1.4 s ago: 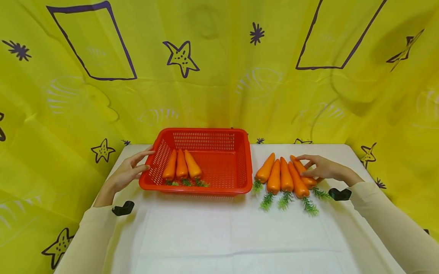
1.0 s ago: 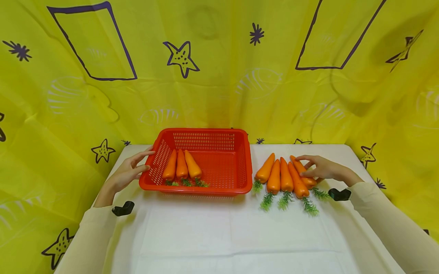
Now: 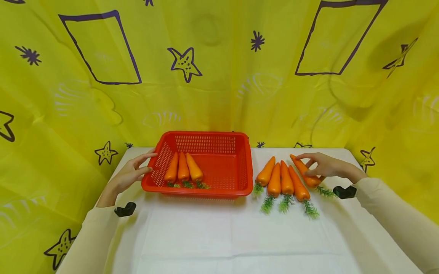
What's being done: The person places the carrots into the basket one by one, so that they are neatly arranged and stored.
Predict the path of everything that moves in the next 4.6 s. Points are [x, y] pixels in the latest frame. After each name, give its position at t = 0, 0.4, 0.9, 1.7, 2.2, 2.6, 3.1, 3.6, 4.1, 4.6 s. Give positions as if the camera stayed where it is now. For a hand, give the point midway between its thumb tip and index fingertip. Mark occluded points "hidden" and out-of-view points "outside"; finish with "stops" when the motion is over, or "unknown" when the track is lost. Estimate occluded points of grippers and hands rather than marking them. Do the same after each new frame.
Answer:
orange carrot with green leaves: [305, 172] [308, 160] [311, 155] [290, 150] [262, 144] [236, 146] [216, 152] [208, 161] [204, 165] [202, 166]
right hand: [303, 167] [307, 155] [309, 150] [287, 144] [259, 137] [233, 140] [213, 148] [205, 156] [201, 160] [200, 163]

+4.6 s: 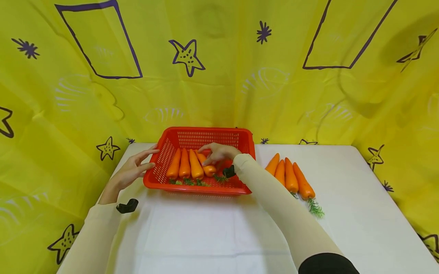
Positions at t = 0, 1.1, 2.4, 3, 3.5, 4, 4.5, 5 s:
right hand: [203, 160] [209, 156] [275, 145] [304, 152] [302, 158] [302, 168] [301, 176] [301, 176]

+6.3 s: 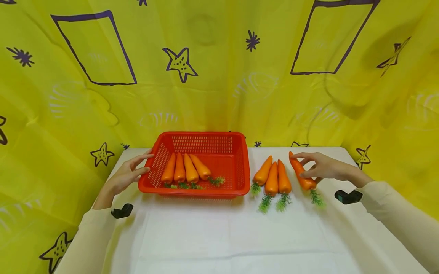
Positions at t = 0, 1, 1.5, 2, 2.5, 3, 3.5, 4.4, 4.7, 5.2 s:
orange carrot with green leaves: [302, 172] [291, 151] [263, 144] [235, 145] [220, 151] [213, 159] [211, 163] stops
right hand: [300, 168] [289, 146] [261, 138] [231, 139] [216, 146] [209, 154] [207, 159] [206, 162] [207, 161] [213, 152]

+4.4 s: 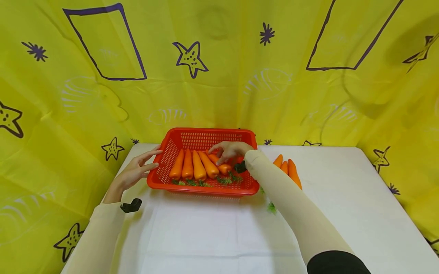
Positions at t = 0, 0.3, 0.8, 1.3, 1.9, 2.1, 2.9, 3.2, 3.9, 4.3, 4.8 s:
right hand: [215, 160] [215, 159] [222, 150] [251, 144] [294, 149] [301, 151] [295, 165] [294, 170] [293, 172] stops

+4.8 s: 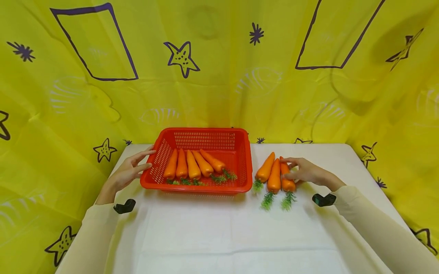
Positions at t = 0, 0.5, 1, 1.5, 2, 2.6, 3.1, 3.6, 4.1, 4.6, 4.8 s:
orange carrot with green leaves: [287, 176] [292, 170] [294, 156] [287, 151] [256, 144] [217, 146] [194, 152] [180, 159] [177, 159] stops
right hand: [285, 170] [290, 165] [293, 152] [286, 147] [255, 139] [214, 140] [192, 147] [177, 152] [175, 153] stops

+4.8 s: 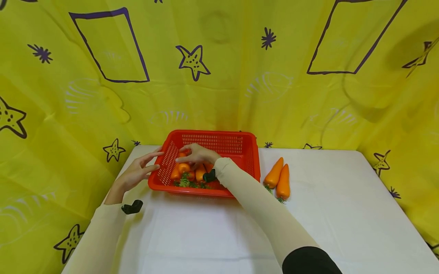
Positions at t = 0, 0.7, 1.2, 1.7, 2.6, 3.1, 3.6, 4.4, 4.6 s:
right hand: [180, 156] [181, 157] [189, 155] [217, 150] [266, 158] [279, 165] [285, 174] [285, 178] [285, 178]

